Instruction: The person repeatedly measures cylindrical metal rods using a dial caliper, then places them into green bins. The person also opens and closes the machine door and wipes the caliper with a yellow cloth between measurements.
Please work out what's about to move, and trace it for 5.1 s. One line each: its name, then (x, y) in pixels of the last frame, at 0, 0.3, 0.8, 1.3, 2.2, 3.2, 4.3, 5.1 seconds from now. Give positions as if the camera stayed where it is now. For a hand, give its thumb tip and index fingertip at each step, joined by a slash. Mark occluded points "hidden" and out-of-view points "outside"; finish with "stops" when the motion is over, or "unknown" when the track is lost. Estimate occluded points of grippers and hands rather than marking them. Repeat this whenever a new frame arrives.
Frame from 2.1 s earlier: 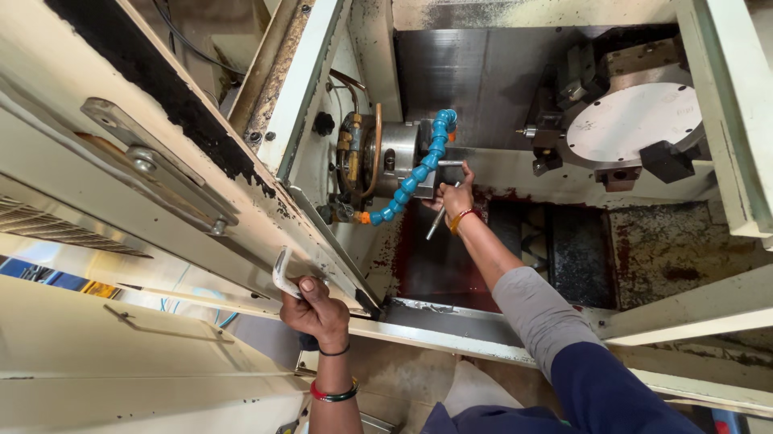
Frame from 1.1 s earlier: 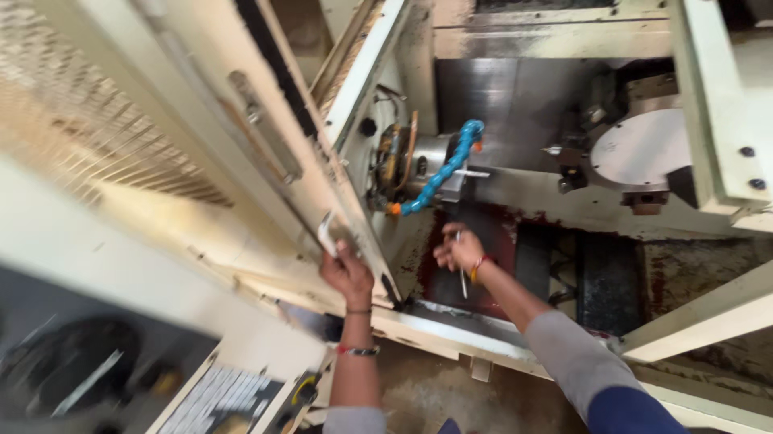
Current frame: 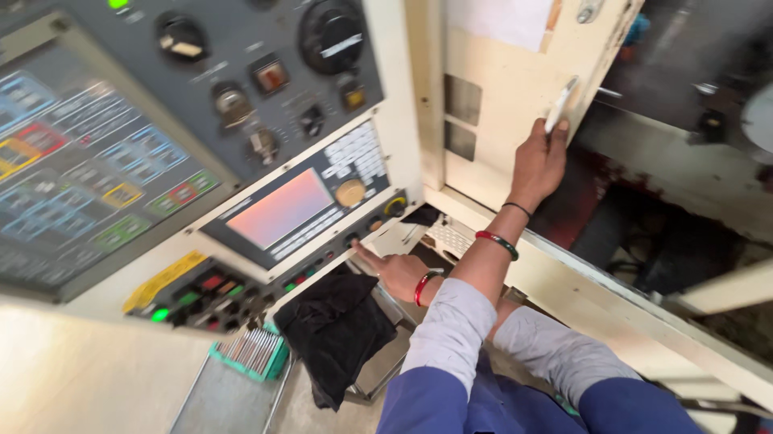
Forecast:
cream sliding machine door: (519, 90) (532, 84) (573, 73) (661, 113) (747, 147) (760, 191) stops
machined steel rod: (469, 257) (444, 277) (650, 433) outside outside outside outside outside
left hand: (563, 121)/(553, 129) (623, 153)/(616, 152) (747, 212)/(731, 219) outside outside outside outside outside
right hand: (391, 276)/(361, 240) (437, 273)/(428, 250) (698, 411)/(689, 407) outside outside outside outside outside

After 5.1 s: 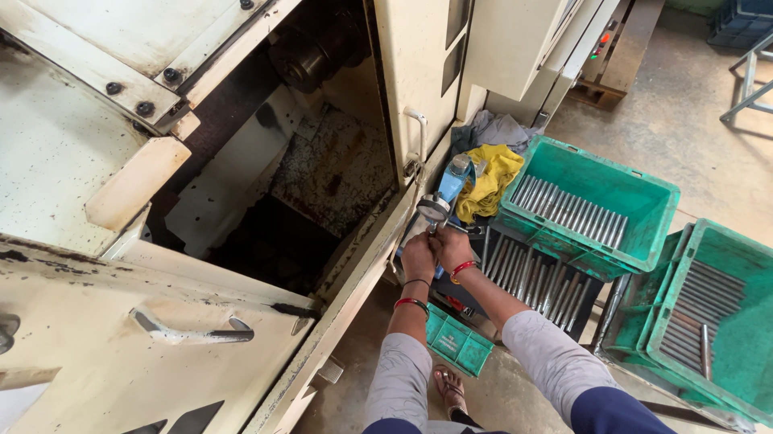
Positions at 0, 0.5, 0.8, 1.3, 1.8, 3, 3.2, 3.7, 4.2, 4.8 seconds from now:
machined steel rod: (432, 234) (432, 231) (432, 229) (431, 228) (431, 229) (440, 270) (443, 339) (411, 371) (417, 367) (415, 375)
left hand: (436, 228)/(431, 227) (435, 225)/(431, 225) (435, 223)/(432, 225) (435, 222)/(431, 225) (432, 226)/(432, 224) (455, 279)/(450, 278) (461, 336)/(455, 338) (433, 369)/(428, 368) (437, 367)/(433, 365) (435, 374)/(431, 372)
right hand: (426, 233)/(429, 224) (426, 230)/(429, 222) (426, 230)/(429, 224) (426, 230)/(429, 221) (424, 229)/(428, 223) (449, 283)/(442, 273) (467, 306)/(464, 296) (477, 230)/(468, 207) (461, 251)/(468, 238) (455, 289)/(454, 240)

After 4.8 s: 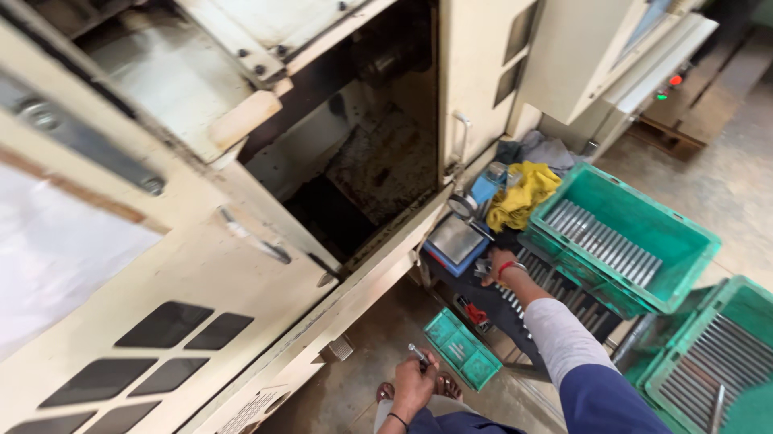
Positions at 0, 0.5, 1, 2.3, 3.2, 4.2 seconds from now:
machined steel rod: (419, 356) (401, 356) (376, 348) (371, 336) (394, 344) (415, 372)
U-shaped metal snap gauge: (482, 268) (476, 273) (421, 354) (390, 334) (398, 351) (414, 365)
left hand: (438, 359)/(435, 357) (426, 355)/(420, 354) (404, 344)/(396, 348) (370, 349)/(363, 332) (388, 357)/(381, 352) (433, 384)/(407, 397)
right hand: (474, 290)/(484, 246) (466, 290)/(467, 266) (417, 338)/(412, 343) (388, 309)/(387, 327) (391, 324)/(396, 349) (403, 347)/(413, 371)

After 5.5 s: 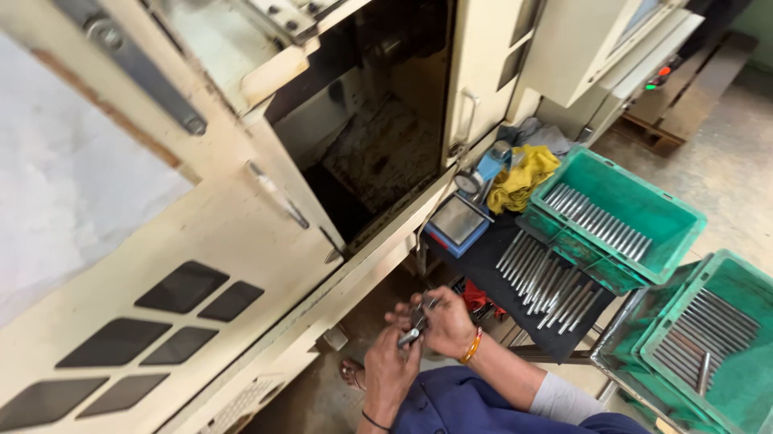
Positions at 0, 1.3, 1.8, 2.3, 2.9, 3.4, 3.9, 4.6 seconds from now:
machined steel rod: (411, 335) (375, 331) (388, 334) (374, 329) (399, 326) (426, 286) (427, 287) (422, 299)
U-shaped metal snap gauge: (422, 313) (415, 321) (429, 331) (421, 346) (433, 342) (442, 297) (431, 296) (417, 310)
left hand: (417, 338)/(406, 332) (407, 329)/(393, 343) (418, 337)/(404, 349) (421, 331)/(409, 327) (404, 329)/(400, 311) (417, 303)/(413, 286) (414, 302)/(410, 284) (405, 307)/(401, 300)
right hand: (432, 291)/(420, 303) (424, 308)/(415, 318) (437, 314)/(422, 329) (424, 323)/(417, 345) (427, 309)/(427, 336) (440, 257)/(438, 284) (431, 260)/(421, 279) (414, 277)/(412, 302)

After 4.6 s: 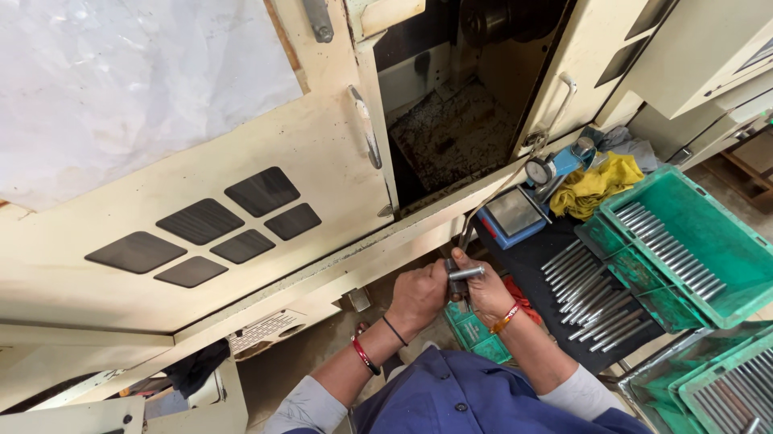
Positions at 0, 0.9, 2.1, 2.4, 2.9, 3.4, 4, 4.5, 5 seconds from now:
machined steel rod: (463, 274) (476, 349) (477, 343) (432, 312) (440, 294) (493, 243) (522, 216) stops
U-shaped metal snap gauge: (455, 282) (466, 344) (480, 330) (522, 327) (541, 259) (543, 244) stops
left hand: (443, 277)/(441, 269) (490, 364)/(462, 357) (482, 345)/(466, 351) (443, 308)/(433, 321) (457, 305)/(443, 316) (498, 254)/(498, 242) (520, 214)/(519, 208) (519, 217)/(520, 214) (522, 210)/(523, 208)
right hand: (459, 251)/(450, 276) (458, 324)/(459, 350) (476, 306)/(471, 319) (524, 301)/(521, 318) (525, 256)/(543, 238) (510, 245)/(517, 229) (513, 216)/(518, 215) (514, 217)/(516, 212) (517, 211)/(521, 206)

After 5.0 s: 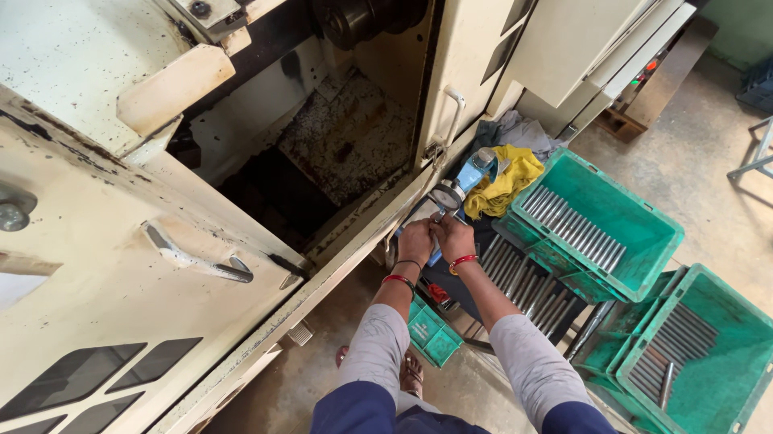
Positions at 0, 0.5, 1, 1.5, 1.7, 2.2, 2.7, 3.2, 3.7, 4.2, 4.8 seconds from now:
machined steel rod: (435, 221) (436, 217) (437, 216) (437, 216) (437, 214) (451, 243) (581, 221) (576, 216) (569, 231) hidden hidden
left hand: (436, 220)/(436, 218) (436, 218)/(435, 216) (437, 217)/(435, 216) (436, 218)/(436, 214) (437, 216)/(437, 212) (456, 249)/(452, 247) (575, 228)/(574, 225) (569, 214)/(563, 217) (560, 210)/(556, 215) (581, 230)/(577, 223) (501, 283)/(501, 278)
right hand: (431, 222)/(434, 214) (431, 217)/(437, 212) (431, 215)/(439, 214) (431, 214)/(439, 214) (430, 214)/(440, 214) (447, 246)/(451, 239) (570, 227)/(576, 216) (587, 227)/(591, 214) (589, 228)/(590, 217) (590, 221)/(593, 209) (588, 220)/(588, 211)

